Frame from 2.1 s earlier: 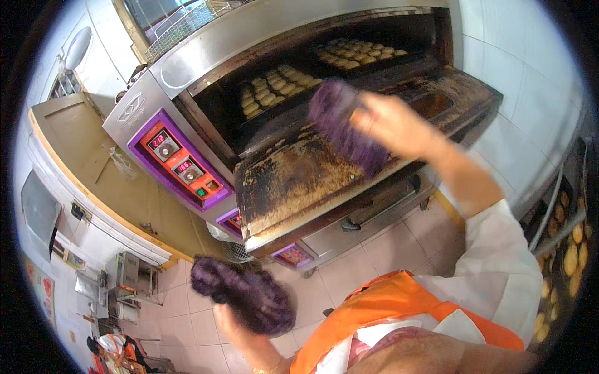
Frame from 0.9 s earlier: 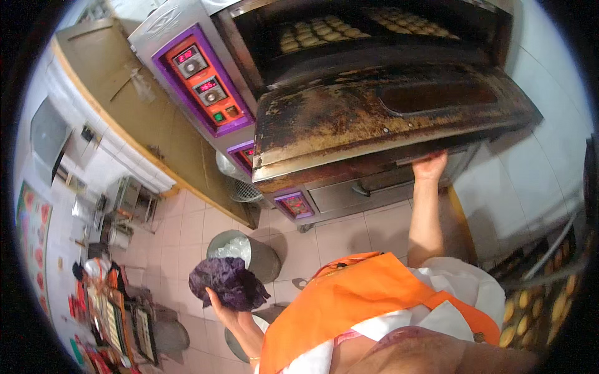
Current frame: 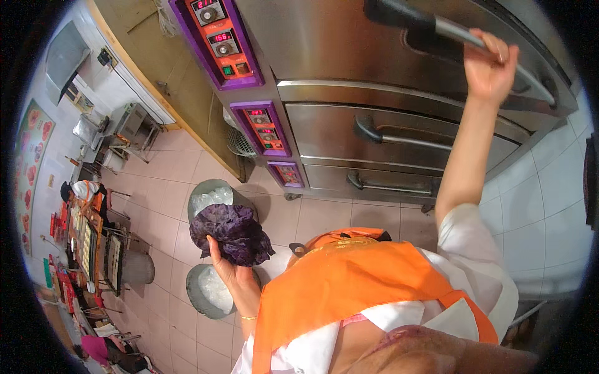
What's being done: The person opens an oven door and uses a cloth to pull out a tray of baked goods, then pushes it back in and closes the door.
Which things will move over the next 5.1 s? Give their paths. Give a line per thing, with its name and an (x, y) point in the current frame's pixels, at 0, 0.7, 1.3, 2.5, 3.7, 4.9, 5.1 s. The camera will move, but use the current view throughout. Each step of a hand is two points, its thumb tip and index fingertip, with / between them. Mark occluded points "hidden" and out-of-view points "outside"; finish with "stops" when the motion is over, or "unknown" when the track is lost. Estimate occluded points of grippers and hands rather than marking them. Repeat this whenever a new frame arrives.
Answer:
purple cloth: (238, 241) (223, 255) (212, 256) (218, 254) (214, 261) (240, 206) (253, 207)
purple cloth: (225, 227) (213, 243) (204, 244) (213, 242) (208, 250) (236, 194) (251, 195)
steel oven door with window: (416, 49) (379, 68) stops
steel oven door with window: (398, 136) (395, 142) (393, 156) (389, 169) (385, 172) (380, 186) (380, 186)
left hand: (208, 237)/(219, 221) (195, 252)/(207, 239) (186, 251)/(199, 238) (194, 245)/(207, 235) (191, 255)/(204, 246) (228, 191)/(236, 183) (243, 190)/(254, 183)
right hand: (515, 49)/(507, 65) (390, 150)/(395, 145) (389, 172)/(392, 169) (389, 181)/(389, 178) (389, 188)/(391, 184) (334, 231)/(333, 225) (278, 218)/(260, 187)

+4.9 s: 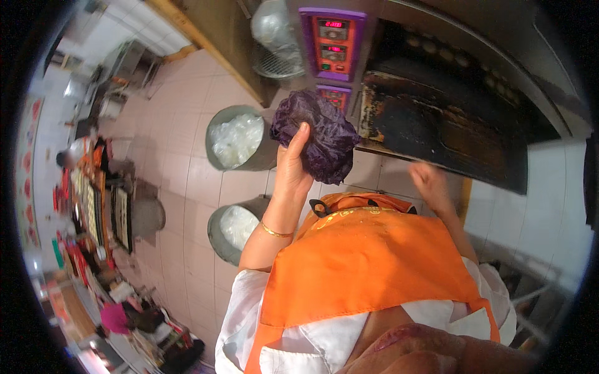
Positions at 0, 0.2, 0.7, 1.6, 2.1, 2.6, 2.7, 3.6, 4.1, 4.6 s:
purple cloth: (320, 146) (339, 147) (322, 157) (325, 165) (346, 151) (352, 147) (353, 148) (371, 128) (354, 130) (323, 150)
purple cloth: (314, 129) (336, 131) (330, 140) (454, 68) (436, 72) (434, 141) (430, 152) (476, 157) (456, 183) (405, 210)
black tray of round pastries: (435, 49) (435, 49) (435, 49) (434, 51) (440, 59) (446, 94) (444, 99) (439, 104) (431, 111) (416, 119)
left hand: (306, 125)/(309, 113) (330, 125)/(337, 115) (322, 149)/(329, 133) (310, 165)/(315, 156) (335, 152)/(336, 144) (345, 141)/(347, 135) (346, 142)/(348, 136) (378, 138)/(367, 120) (350, 139)/(346, 127) (321, 141)/(314, 138)
right hand: (412, 179)/(411, 171) (379, 166)/(367, 124) (347, 162)/(353, 123) (448, 70)/(456, 69) (434, 80)/(435, 68) (430, 155)/(431, 137) (428, 167)/(433, 148) (474, 158)/(483, 158) (459, 185)/(464, 189) (407, 211)/(411, 217)

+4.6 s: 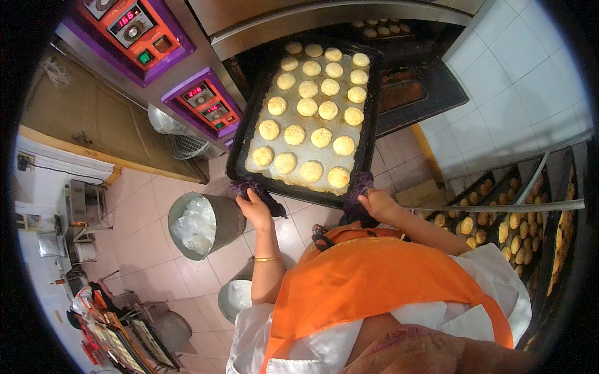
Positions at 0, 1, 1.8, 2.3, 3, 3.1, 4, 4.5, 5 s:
purple cloth: (256, 195) (271, 199) (254, 147) (257, 93) (258, 204) (251, 212) (270, 259) (266, 226) (282, 204)
purple cloth: (358, 196) (381, 66) (424, 129) (421, 150) (355, 142) (343, 128) (259, 88) (335, 57) (357, 56)
black tray of round pastries: (311, 117) (318, 114) (333, 118) (341, 96) (328, 83) (321, 77) hidden hidden hidden
brown-rimmed tray of round pastries: (382, 29) (382, 29) (382, 29) (382, 29) (382, 29) (382, 29) hidden hidden (375, 45)
left hand: (249, 189)/(243, 191) (265, 193)/(259, 194) (256, 147)/(249, 150) (259, 99)/(254, 100) (248, 196)/(248, 194) (240, 205)/(239, 202) (263, 261)/(262, 261) (254, 225)/(259, 228) (265, 205)/(268, 202)
right hand: (360, 196)/(369, 198) (387, 65)/(391, 63) (427, 129)/(432, 132) (422, 150)/(428, 157) (357, 135)/(354, 141) (344, 122)/(341, 128) (264, 76)/(264, 80) (337, 52)/(342, 54) (364, 54)/(364, 53)

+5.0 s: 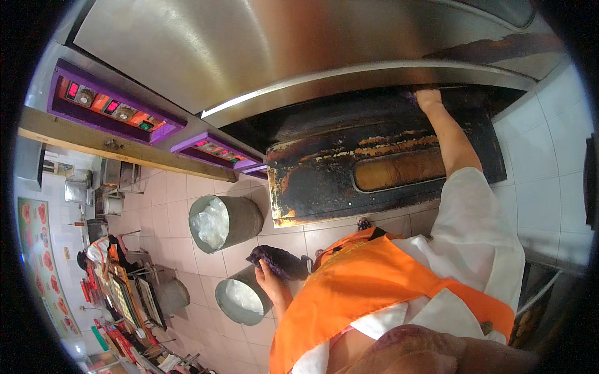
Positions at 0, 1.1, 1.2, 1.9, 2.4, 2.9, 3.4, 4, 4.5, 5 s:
purple cloth: (278, 262) (335, 223) (336, 218) (324, 225) (307, 212) (302, 192) (310, 171) (380, 111) (358, 170) (324, 188)
purple cloth: (412, 96) (456, 184) (493, 188) (447, 223) (378, 236) (495, 175) (482, 198) (494, 229) (485, 212) (472, 216)
brown-rimmed tray of round pastries: (435, 89) (440, 168) (442, 157) (427, 156) (406, 201) (421, 178) (416, 169) (453, 163) (453, 139) (458, 140)
left hand: (261, 260)/(266, 256) (320, 213)/(332, 201) (324, 209)/(333, 198) (312, 222)/(323, 208) (298, 209)/(301, 198) (306, 187)/(302, 177) (320, 178)/(317, 174) (381, 121)/(375, 123) (351, 171)/(353, 168) (311, 190)/(313, 186)
right hand: (420, 96)/(421, 95) (463, 190)/(466, 192) (495, 191)/(496, 196) (447, 222)/(453, 227) (388, 228)/(392, 230) (490, 182)/(494, 187) (484, 202)/(487, 205) (492, 232)/(494, 238) (484, 210)/(487, 218) (474, 212)/(479, 219)

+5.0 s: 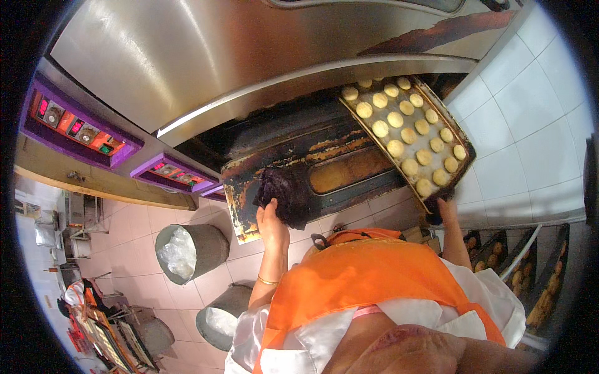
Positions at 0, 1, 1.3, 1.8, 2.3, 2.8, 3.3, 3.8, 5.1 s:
purple cloth: (284, 196) (261, 254) (265, 241) (247, 238) (215, 295) (225, 306) (228, 301) (234, 297) (289, 277)
purple cloth: (438, 203) (343, 104) (321, 114) (243, 228) (204, 287) (212, 303) (215, 299) (225, 293) (288, 271)
steel oven door with window: (328, 178) (328, 178) (328, 178) (328, 178) (328, 178) (340, 183) (326, 123) (316, 120) (316, 120)
steel oven door with window: hidden hidden hidden hidden hidden hidden (317, 175) (317, 175) (327, 194)
brown-rimmed tray of round pastries: (412, 134) hidden hidden (371, 77) (371, 77) (371, 77) hidden hidden hidden
left hand: (272, 200)/(272, 196) (249, 263)/(249, 250) (249, 250)/(251, 239) (243, 235)/(252, 221) (194, 298)/(199, 280) (205, 314)/(206, 297) (210, 309)/(211, 293) (216, 302)/(224, 289) (286, 277)/(291, 274)
right hand: (439, 199)/(446, 204) (342, 84)/(346, 78) (319, 107)/(325, 108) (268, 248)/(249, 230) (368, 198)/(350, 197) (361, 182)/(354, 182) (373, 102)/(363, 114) (336, 185)/(335, 180) (337, 213)/(337, 205)

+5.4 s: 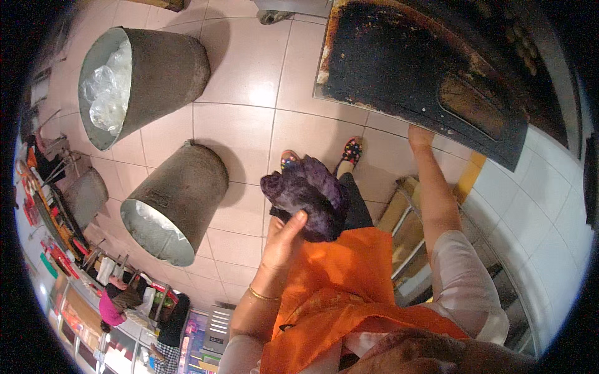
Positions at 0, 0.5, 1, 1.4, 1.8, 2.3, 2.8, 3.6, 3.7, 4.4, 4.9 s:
purple cloth: (303, 204) (258, 206) (223, 240) (243, 228) (274, 209) (293, 197) (297, 178) (301, 107) (310, 80) (333, 72) (266, 121)
purple cloth: (306, 191) (251, 181) (261, 212) (287, 204) (442, 36) outside (414, 48) (464, 144) (494, 147) (455, 126) (412, 179)
black tray of round pastries: hidden outside outside outside outside outside (443, 2) (431, 52) (431, 52) (428, 55) (408, 69)
left hand: (303, 212)/(305, 192) (272, 213)/(277, 196) (223, 242)/(234, 223) (253, 235)/(253, 215) (242, 211)/(265, 191) (270, 206)/(281, 185) (286, 193)/(294, 176) (313, 111)/(311, 98) (329, 101)/(321, 85) (328, 95)/(319, 71) (264, 121)/(261, 115)
right hand: (413, 116)/(419, 106) (292, 227)/(285, 187) (305, 220)/(274, 187) (283, 215)/(286, 182) (444, 26)/(453, 34) outside/(432, 5) (411, 63)/(424, 41) (474, 148)/(476, 147) (496, 143)/(499, 142) (456, 131)/(464, 131) (415, 182)/(417, 185)

